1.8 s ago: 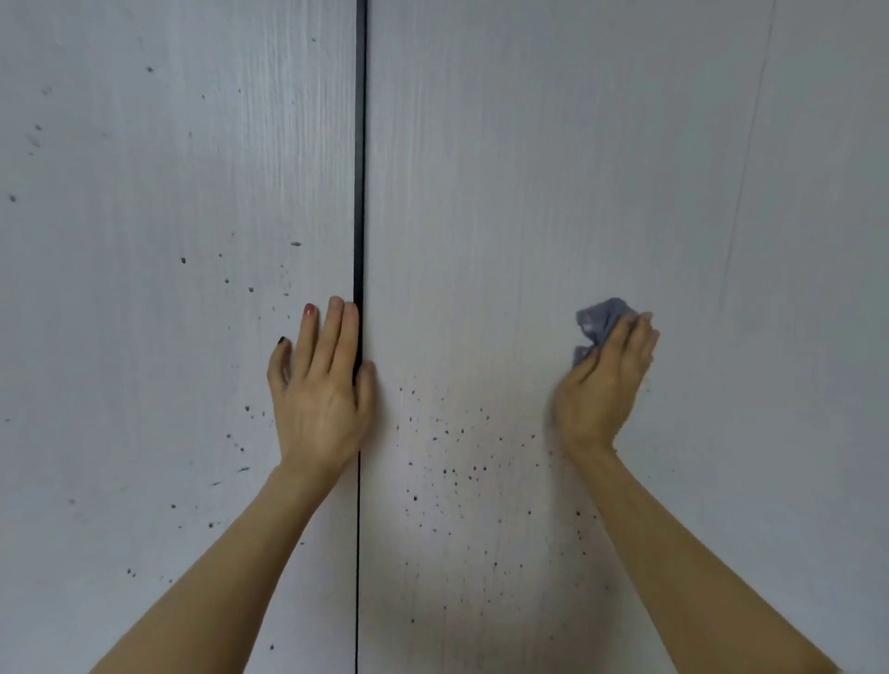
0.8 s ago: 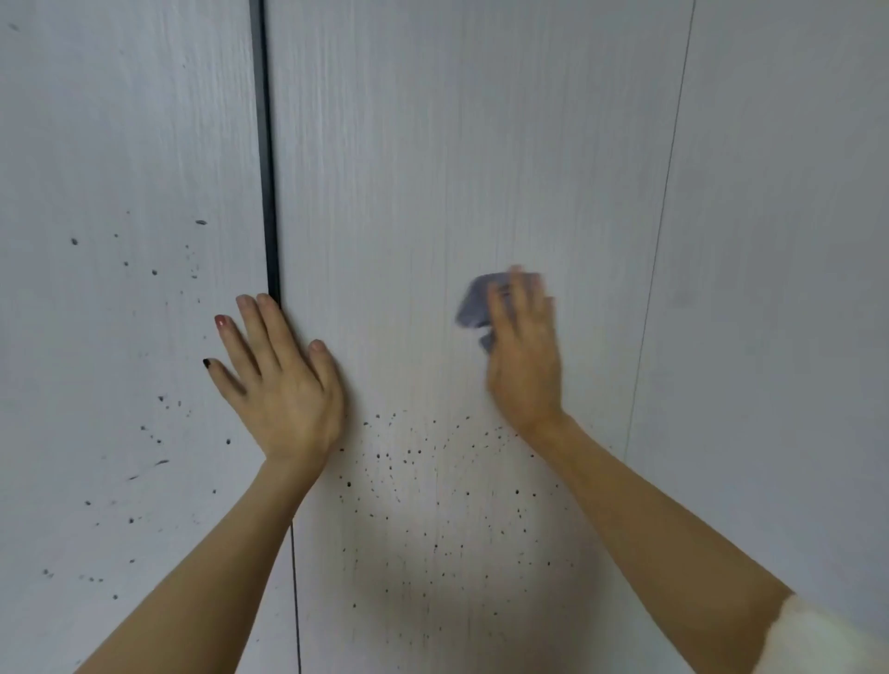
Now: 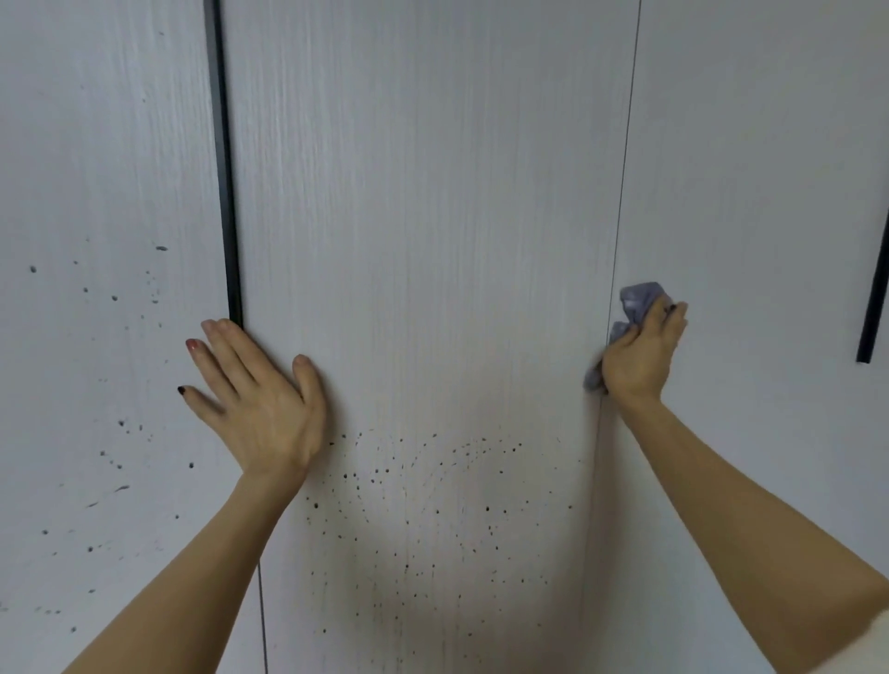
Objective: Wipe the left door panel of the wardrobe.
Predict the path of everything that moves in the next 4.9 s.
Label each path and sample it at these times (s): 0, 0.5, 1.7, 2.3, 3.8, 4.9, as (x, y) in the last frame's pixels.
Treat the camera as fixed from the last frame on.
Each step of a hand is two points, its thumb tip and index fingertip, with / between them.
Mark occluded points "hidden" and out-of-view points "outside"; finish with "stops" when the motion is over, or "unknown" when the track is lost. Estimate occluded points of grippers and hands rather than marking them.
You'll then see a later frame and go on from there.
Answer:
purple-grey cleaning cloth: (632, 320) (465, 431) (443, 455) (381, 367) (511, 533) (291, 659)
left hand: (294, 361)/(219, 328) (283, 372)/(221, 327) (250, 495)/(238, 443) (227, 501)/(233, 449) (262, 543)/(240, 495) (248, 598)/(244, 542)
right hand: (632, 327)/(665, 295) (487, 441)/(464, 405) (440, 475)/(461, 432) (383, 384)/(388, 347) (502, 541)/(502, 560) outside/(285, 633)

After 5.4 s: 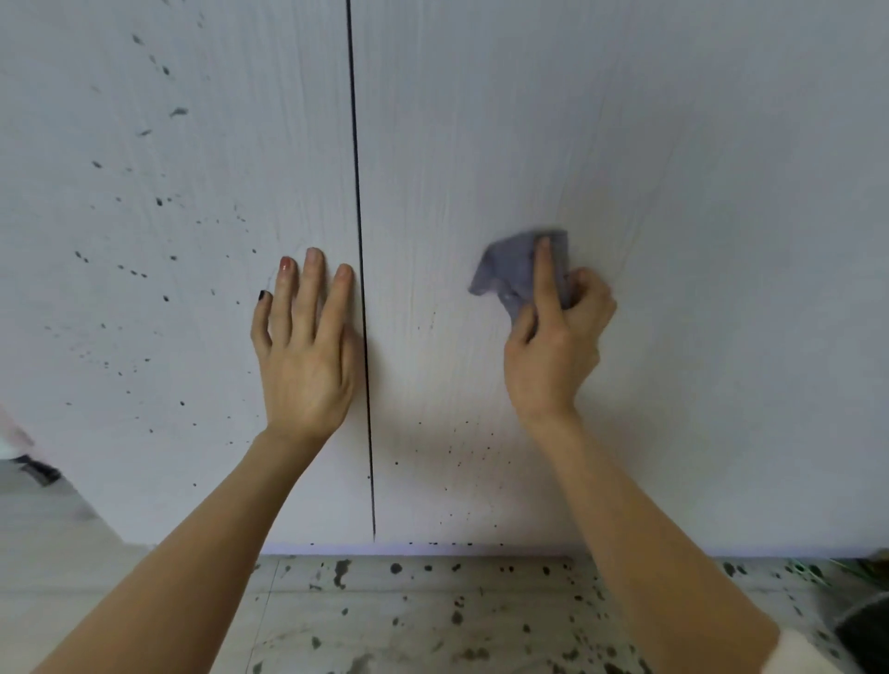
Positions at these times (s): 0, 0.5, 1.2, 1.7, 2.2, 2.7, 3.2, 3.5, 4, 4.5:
purple-grey cleaning cloth: (522, 271) (393, 427) (507, 441) (458, 429) (621, 416) (463, 472) (546, 495) (509, 478) (467, 474) (487, 512)
left hand: (336, 314)/(334, 264) (320, 364)/(321, 311) (359, 404)/(336, 354) (374, 405)/(348, 358) (374, 415)/(353, 361) (364, 439)/(351, 386) (361, 467)/(351, 414) (343, 467)/(330, 412) (344, 474)/(337, 419) (335, 482)/(336, 429)
right hand: (532, 297)/(543, 239) (396, 420)/(370, 401) (523, 439)/(518, 429) (465, 439)/(463, 406) (637, 421)/(650, 393) (464, 482)/(467, 468) (550, 492)/(550, 487) (514, 478)/(526, 474) (474, 486)/(474, 465) (500, 524)/(490, 508)

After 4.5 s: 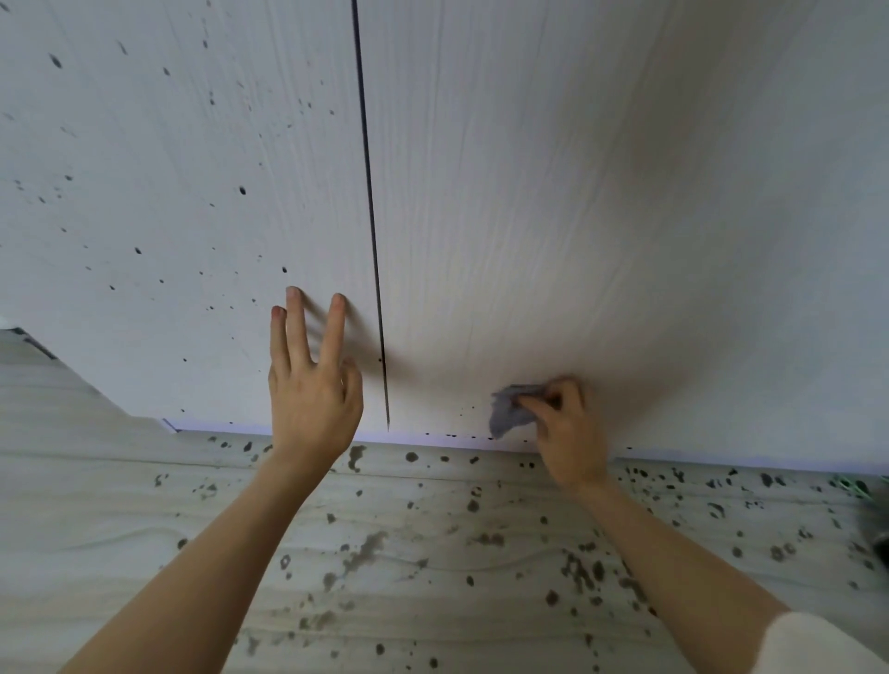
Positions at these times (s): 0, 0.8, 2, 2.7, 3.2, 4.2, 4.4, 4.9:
purple-grey cleaning cloth: (518, 407) (387, 386) (506, 406) (669, 458) (632, 451) (525, 410) (612, 432) (448, 435)
left hand: (342, 361)/(341, 297) (324, 376)/(313, 315) (372, 390)/(331, 357) (415, 400)/(382, 383) (395, 398)/(386, 388) (375, 403)/(369, 404) (377, 408)/(371, 412) (345, 408)/(343, 409)
right hand: (532, 421)/(522, 403) (421, 400)/(402, 380) (491, 438)/(489, 431) (670, 474)/(672, 454) (616, 467)/(620, 453) (525, 420)/(535, 400) (596, 447)/(616, 431) (439, 441)/(450, 436)

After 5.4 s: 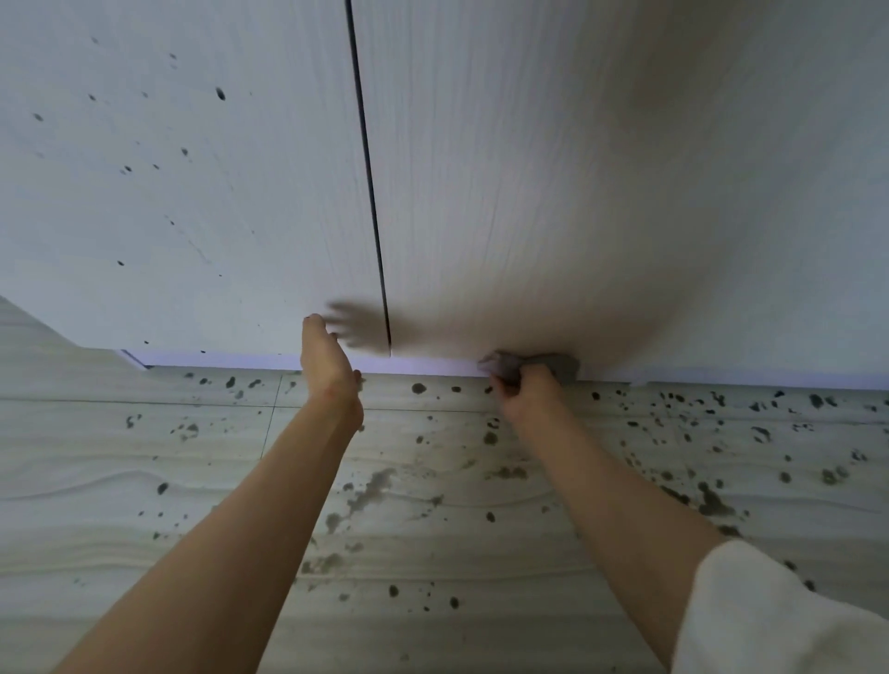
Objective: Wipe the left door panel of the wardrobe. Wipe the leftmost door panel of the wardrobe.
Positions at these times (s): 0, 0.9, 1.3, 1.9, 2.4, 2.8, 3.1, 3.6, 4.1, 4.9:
purple-grey cleaning cloth: (525, 366) (590, 326) (645, 159) (471, 148) (445, 204) hidden hidden hidden hidden hidden
left hand: (320, 319)/(329, 319) (390, 309)/(396, 306) (364, 205)/(368, 209) (250, 174)/(212, 149) (330, 273)/(263, 238) unknown
right hand: (510, 374)/(515, 363) (592, 322)/(584, 314) (647, 151)/(649, 128) (487, 205)/(475, 131) (476, 222)/(443, 192) unknown

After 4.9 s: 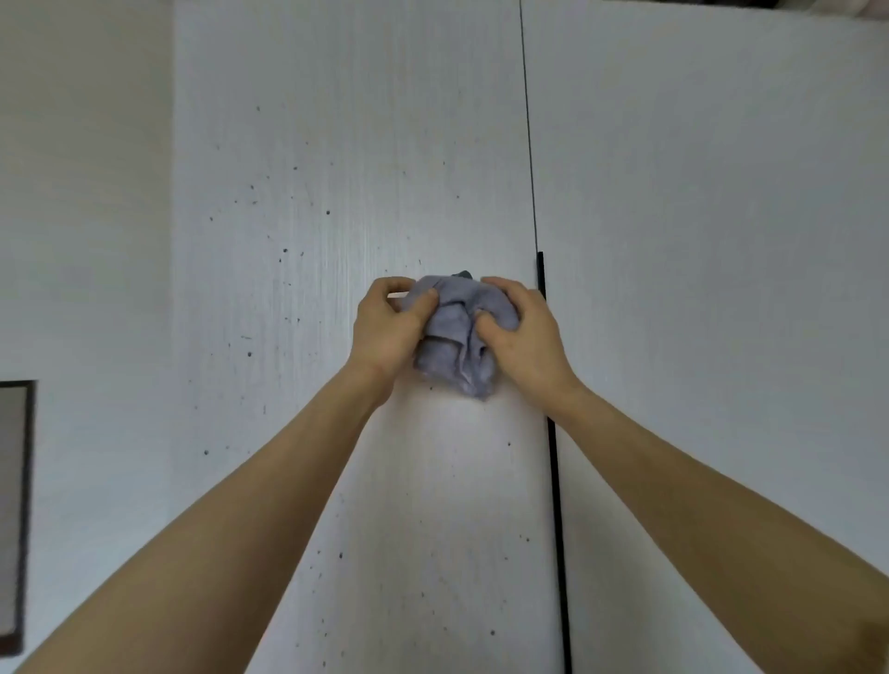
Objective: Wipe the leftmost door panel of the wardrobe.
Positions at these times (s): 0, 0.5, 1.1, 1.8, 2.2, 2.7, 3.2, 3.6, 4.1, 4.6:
purple-grey cleaning cloth: (457, 331) (445, 210) (450, 129) (350, 101) (424, 53) (312, 45) (264, 100) (229, 196) (254, 261) (447, 291)
left hand: (437, 285)/(421, 283) (348, 214)/(338, 174) (313, 187)/(296, 146) (269, 146)/(242, 105) (270, 138)/(191, 81) (132, 80)/(177, 86) (114, 104)/(170, 113) (106, 165)/(164, 175) (136, 206)/(162, 225) (220, 308)/(207, 277)
right hand: (474, 308)/(468, 298) (438, 224)/(441, 184) (425, 136)/(444, 95) (336, 122)/(320, 86) (400, 51)/(411, 12) (294, 50)/(279, 7) (258, 110)/(230, 62) (227, 211)/(191, 176) (251, 282)/(236, 245) (423, 296)/(439, 262)

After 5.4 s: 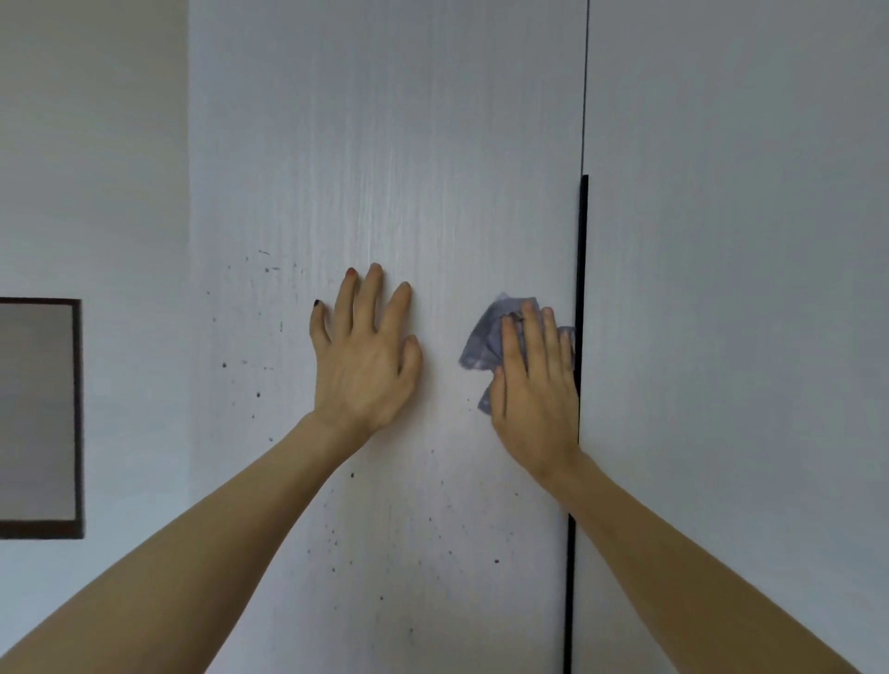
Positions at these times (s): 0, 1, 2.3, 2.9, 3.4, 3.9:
purple-grey cleaning cloth: (510, 343) (516, 216) (281, 248) (333, 400) (367, 447) (385, 421)
left hand: (410, 337)/(398, 293) (384, 261)/(378, 218) (154, 280)/(206, 281) (172, 379)/(202, 362) (219, 419)/(182, 372) (298, 418)/(291, 360)
right hand: (504, 363)/(513, 316) (503, 228)/(516, 178) (261, 269)/(254, 223) (324, 411)/(305, 370) (353, 453)/(351, 415) (372, 437)/(357, 392)

